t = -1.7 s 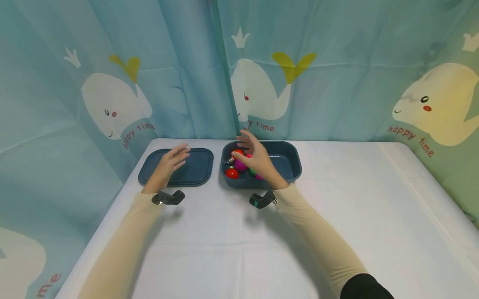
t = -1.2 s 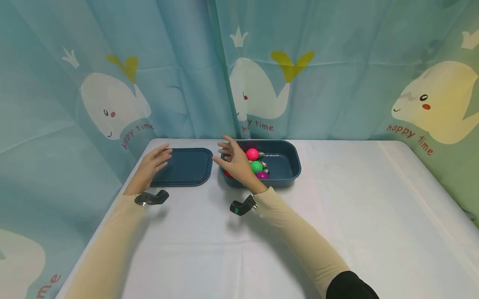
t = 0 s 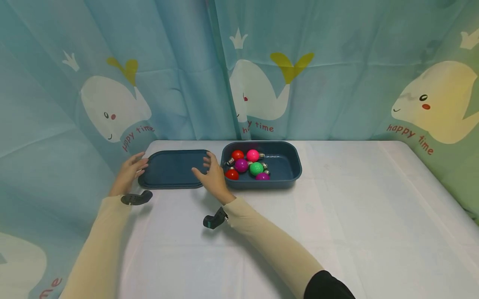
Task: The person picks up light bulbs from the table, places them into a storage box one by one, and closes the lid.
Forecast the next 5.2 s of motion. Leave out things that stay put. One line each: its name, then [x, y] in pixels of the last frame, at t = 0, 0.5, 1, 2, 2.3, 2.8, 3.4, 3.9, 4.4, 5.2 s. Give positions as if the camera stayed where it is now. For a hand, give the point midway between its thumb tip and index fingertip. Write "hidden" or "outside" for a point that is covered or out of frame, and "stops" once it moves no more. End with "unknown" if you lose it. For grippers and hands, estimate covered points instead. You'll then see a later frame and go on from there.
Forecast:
dark blue plastic lid: [176, 169] [176, 169] [176, 169] [175, 170] [174, 172] [171, 171] [162, 157] [163, 146] [162, 141] [171, 134]
left hand: [143, 154] [139, 158] [136, 161] [136, 169] [135, 173] [129, 175] [120, 162] [117, 151] [116, 143] [126, 140]
right hand: [199, 160] [201, 163] [202, 166] [207, 166] [206, 167] [204, 167] [202, 157] [206, 143] [212, 136] [221, 124]

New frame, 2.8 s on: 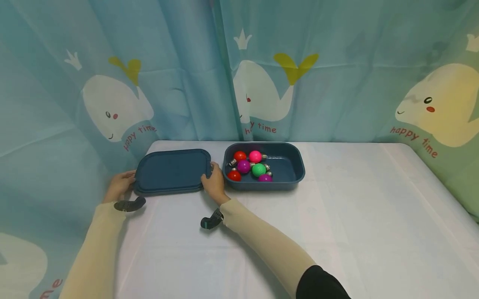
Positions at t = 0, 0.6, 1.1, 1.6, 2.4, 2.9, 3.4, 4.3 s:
dark blue plastic lid: [173, 172] [165, 157] [166, 146] [165, 141] [175, 135] [191, 137] [210, 137] [247, 141]
left hand: [131, 175] [122, 162] [120, 151] [119, 143] [129, 140] [145, 141] [163, 138] [202, 142]
right hand: [207, 168] [204, 158] [209, 144] [216, 137] [224, 125] [236, 123] [253, 124] [288, 133]

